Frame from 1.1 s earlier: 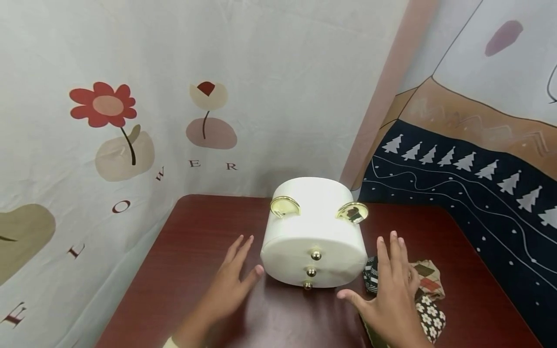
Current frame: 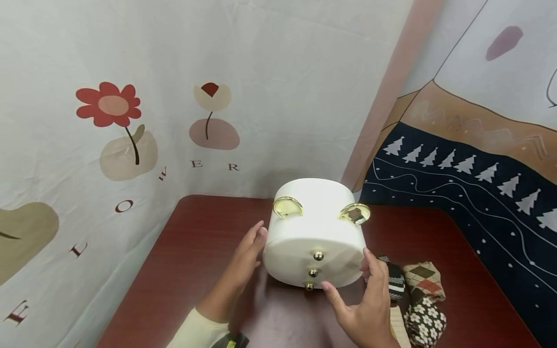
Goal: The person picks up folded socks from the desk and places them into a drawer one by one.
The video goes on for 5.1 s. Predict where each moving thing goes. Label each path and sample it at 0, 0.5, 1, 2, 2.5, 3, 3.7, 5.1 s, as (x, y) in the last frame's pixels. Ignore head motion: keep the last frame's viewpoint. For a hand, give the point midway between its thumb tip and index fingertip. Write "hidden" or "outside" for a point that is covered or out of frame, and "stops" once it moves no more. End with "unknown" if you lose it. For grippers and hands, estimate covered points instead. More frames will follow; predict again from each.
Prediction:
white top drawer with gold knob: (317, 250) (317, 250) (317, 250) (318, 249) (318, 252) (318, 259) (317, 270) (318, 280)
left hand: (256, 224) (262, 221) (265, 222) stops
right hand: (340, 268) (327, 268) (314, 262) (310, 259) (310, 263) (312, 273) (312, 292) (316, 310)

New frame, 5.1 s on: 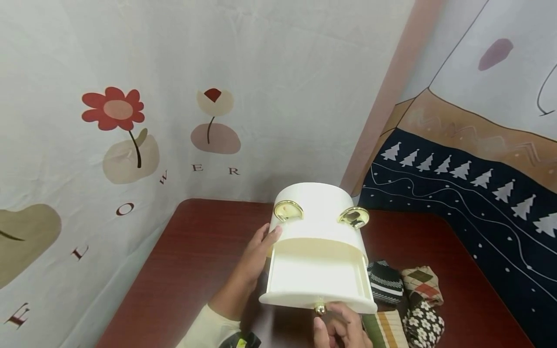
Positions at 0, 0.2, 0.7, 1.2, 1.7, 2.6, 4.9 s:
right hand: (317, 313) (324, 316) (351, 319) (358, 327) (361, 325) (363, 313) unknown

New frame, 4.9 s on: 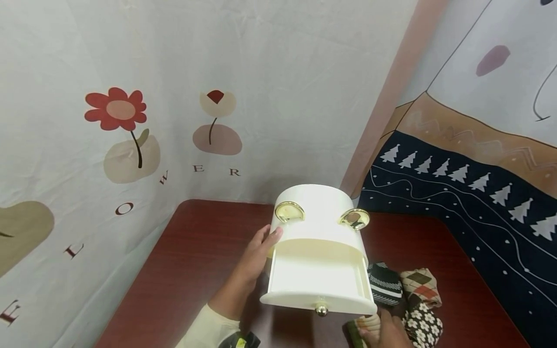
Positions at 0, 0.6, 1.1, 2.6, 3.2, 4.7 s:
green, orange and cream striped socks: hidden (364, 331) (364, 331) (395, 307) (403, 287) (334, 260)

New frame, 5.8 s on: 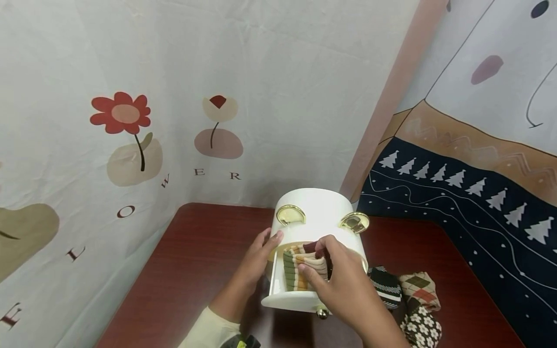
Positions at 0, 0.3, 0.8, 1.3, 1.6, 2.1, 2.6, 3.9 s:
green, orange and cream striped socks: (304, 268) (301, 269) (299, 271) stops
right hand: (297, 262) (295, 261) (300, 260) (297, 260) (297, 261) (307, 267) (349, 257) (421, 267)

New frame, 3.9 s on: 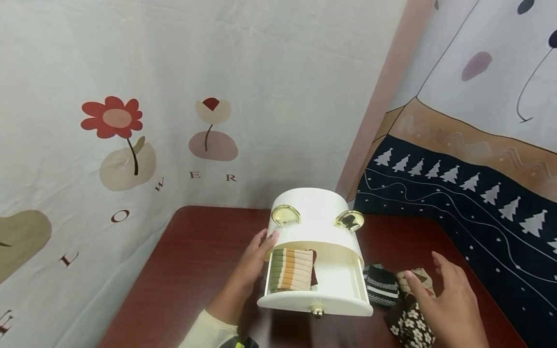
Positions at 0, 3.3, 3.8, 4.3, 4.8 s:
dark brown floral socks: (413, 327) hidden hidden (432, 316) (425, 307)

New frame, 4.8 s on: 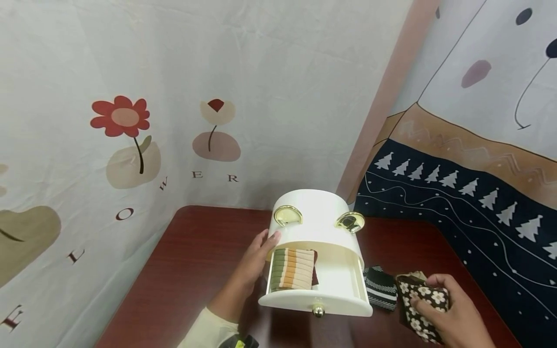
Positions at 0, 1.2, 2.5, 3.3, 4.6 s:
dark brown floral socks: (423, 305) (387, 273) (342, 268) (340, 269) (335, 271)
right hand: (412, 291) (373, 256) (330, 263) (336, 261) (336, 272)

